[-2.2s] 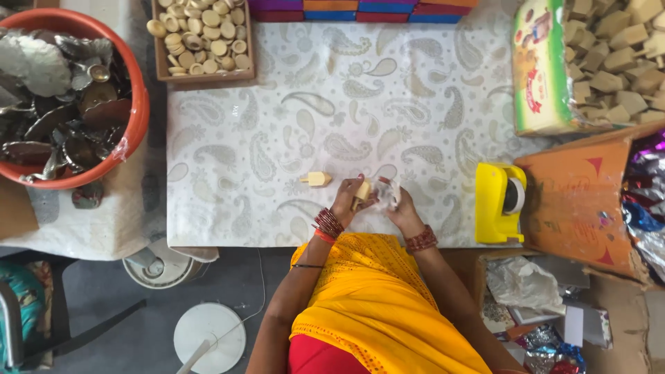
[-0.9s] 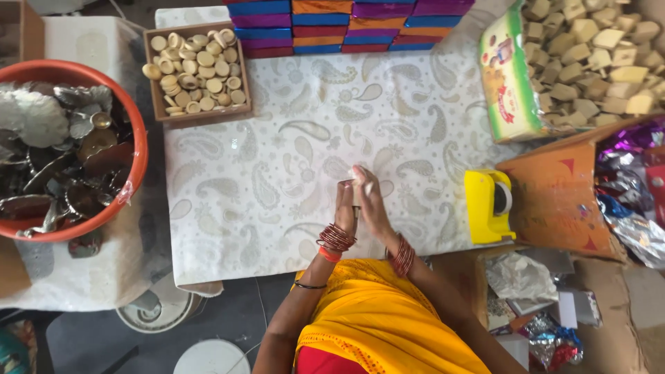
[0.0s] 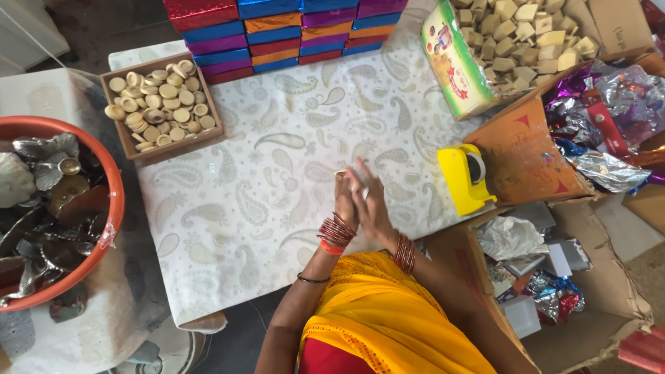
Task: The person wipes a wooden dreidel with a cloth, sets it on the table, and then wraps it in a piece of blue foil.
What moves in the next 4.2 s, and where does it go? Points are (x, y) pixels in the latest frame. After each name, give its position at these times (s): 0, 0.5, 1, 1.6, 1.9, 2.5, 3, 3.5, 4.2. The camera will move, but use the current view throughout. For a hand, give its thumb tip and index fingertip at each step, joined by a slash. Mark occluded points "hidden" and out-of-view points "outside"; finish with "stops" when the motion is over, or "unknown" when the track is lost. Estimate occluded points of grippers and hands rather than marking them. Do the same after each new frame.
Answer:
wooden dreidel: (362, 190) (367, 188) (377, 194) (372, 191) (370, 189) (365, 186) hidden hidden (339, 188)
white cloth: (363, 187) (372, 177) (377, 179) (385, 190) (388, 180) (371, 178) (358, 188) (356, 190) (350, 201)
left hand: (347, 177)/(353, 173) (357, 179)/(362, 173) (367, 186)/(372, 182) (367, 185)/(373, 178) (377, 180)/(381, 176) (357, 175)/(365, 172) (345, 176)/(356, 167) (327, 176)/(352, 177) (329, 178)/(333, 179)
right hand: (357, 193)/(350, 168) (382, 177)/(369, 158) (390, 174)/(371, 163) (392, 191)/(380, 169) (396, 170)/(383, 154) (380, 172)/(376, 151) (365, 185)/(364, 157) (356, 199)/(351, 173) (350, 209)/(343, 183)

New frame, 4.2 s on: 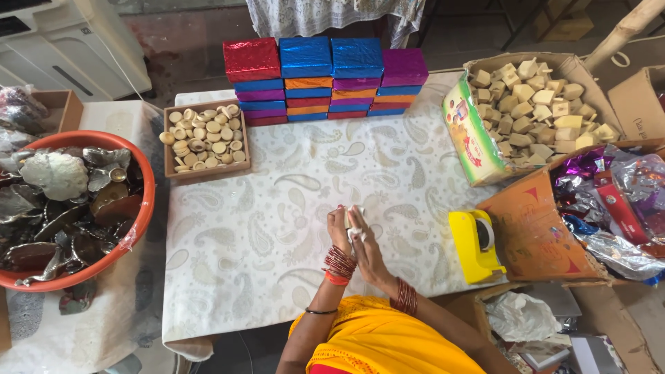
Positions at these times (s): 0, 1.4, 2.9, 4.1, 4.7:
white cloth: (355, 228) (352, 239) (363, 254) (364, 239) (366, 229)
left hand: (339, 210)/(344, 211) (340, 209)/(345, 209) (345, 211)/(351, 206) (352, 213)/(357, 213) (355, 213)/(357, 219)
right hand: (354, 234)/(351, 211) (352, 234)/(351, 209) (368, 239)/(365, 212) (358, 226)/(360, 204) (358, 226)/(356, 205)

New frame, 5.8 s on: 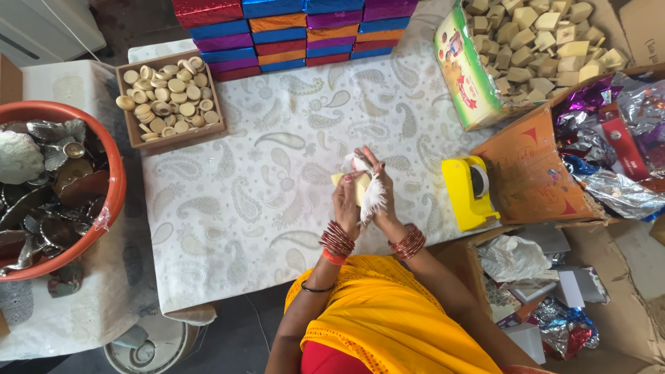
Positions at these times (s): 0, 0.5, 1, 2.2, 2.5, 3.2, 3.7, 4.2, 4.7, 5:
wooden dreidel: (361, 189) (351, 180) (332, 179) hidden hidden (355, 193) (350, 194) (348, 192) (345, 189) (352, 196)
white cloth: (371, 189) (354, 192) (355, 207) (360, 191) (348, 178) (346, 172) (351, 198) (350, 187) (351, 182) (353, 174)
left hand: (348, 177)/(363, 174) (339, 176)/(345, 174) (313, 174)/(319, 165) (350, 184)/(356, 183) (338, 183)/(345, 180) (344, 179)/(354, 176) (340, 178)/(348, 185) (348, 180)/(342, 184) (332, 179)/(341, 178) (342, 178)/(348, 175)
right hand: (385, 165)/(366, 148) (363, 179)/(355, 155) (375, 198)/(373, 168) (366, 168)/(352, 156) (348, 196)/(348, 171) (362, 172)/(348, 162) (358, 176)/(349, 167) (358, 172)/(353, 172) (359, 201)/(355, 177) (362, 187)/(356, 163)

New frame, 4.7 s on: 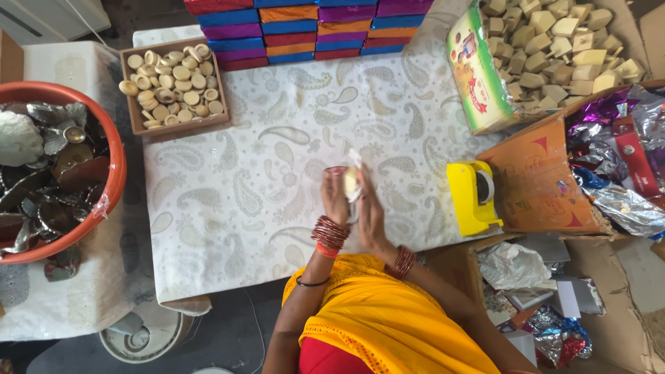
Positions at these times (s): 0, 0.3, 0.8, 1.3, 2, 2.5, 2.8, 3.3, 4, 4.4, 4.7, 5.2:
wooden dreidel: (349, 183) (355, 190) (353, 185) (361, 184) (340, 177) (340, 175) (361, 189) (360, 195) (358, 203) (348, 192) (371, 205) hidden
white cloth: (355, 177) (358, 168) (355, 164) (366, 167) (349, 182) (361, 165) (351, 157) (361, 179) (369, 172) (380, 161) (374, 152) (366, 187)
left hand: (336, 172)/(345, 171) (346, 171)/(353, 169) (342, 171)/(349, 169) (350, 172)/(358, 170) (330, 169)/(334, 175) (326, 169)/(339, 170) (351, 173)/(358, 174) (331, 175)/(342, 173) (365, 189)/(369, 187) (354, 178)/(356, 174) (378, 191)/(383, 185) (356, 180)/(377, 170)
right hand: (363, 196)/(360, 171) (367, 182)/(362, 157) (367, 171)/(363, 149) (380, 166)/(373, 147) (356, 204)/(354, 175) (356, 201)/(359, 174) (367, 164)/(361, 162) (382, 150)/(361, 151) (372, 172)/(367, 159) (381, 165)/(376, 147) (383, 168)/(375, 151) (339, 220)/(325, 199)

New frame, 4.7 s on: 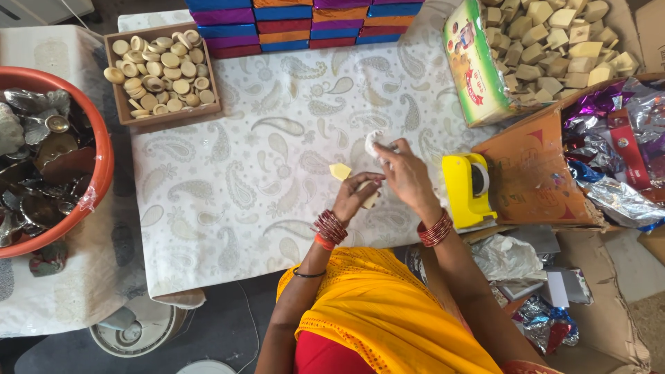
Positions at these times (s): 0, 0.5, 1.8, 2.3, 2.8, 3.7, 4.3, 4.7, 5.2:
wooden dreidel: (369, 198) hidden hidden (353, 199) hidden hidden hidden hidden (345, 180)
white cloth: (374, 145) (365, 181) (355, 198) (370, 171) (344, 173) (332, 174) (351, 177) (340, 173) (350, 173)
left hand: (377, 185)/(382, 179) (355, 173)/(376, 163) (356, 189)/(371, 184) (347, 181)/(362, 184) (336, 173)/(347, 168) (324, 168)/(335, 161) (346, 177)/(351, 167) (329, 174)/(342, 169) (334, 170)/(344, 168)
right hand: (382, 162)/(375, 144) (338, 215)/(323, 193) (374, 177)/(370, 163) (401, 164)/(399, 156) (363, 190)/(359, 177) (351, 192)/(344, 173) (366, 174)/(356, 160) (354, 191)/(343, 181) (357, 185)/(356, 176)

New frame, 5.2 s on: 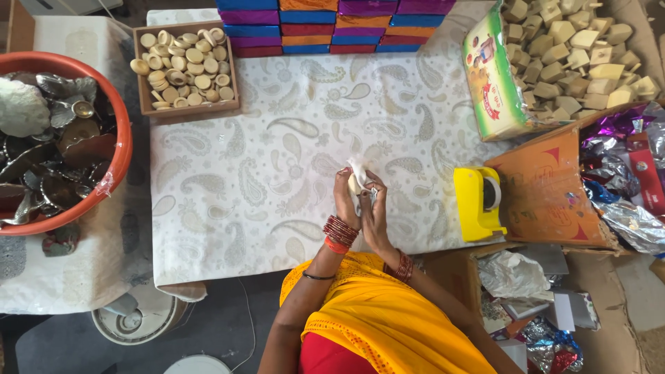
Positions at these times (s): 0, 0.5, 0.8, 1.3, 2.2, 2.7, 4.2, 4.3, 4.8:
wooden dreidel: (354, 184) (350, 178) (372, 186) (364, 183) (357, 180) (355, 183) hidden hidden (346, 174)
white cloth: (361, 177) (361, 183) (369, 164) (366, 170) (352, 166) (345, 166) (352, 168) (352, 170) (359, 169)
left hand: (344, 174)/(354, 172) (334, 168)/(350, 164) (369, 175)/(367, 171) (355, 172)/(359, 170) (344, 168)/(356, 166) (343, 170)/(354, 171) (341, 168)/(349, 169) (343, 169)/(347, 171) (331, 166)/(342, 164)
right hand: (367, 189)/(367, 180) (371, 196)/(371, 186) (388, 163)/(380, 164) (381, 169)/(375, 154) (369, 180)/(366, 162) (361, 188)/(355, 170) (358, 194)/(349, 180) (356, 195)/(346, 180) (357, 194)/(352, 177)

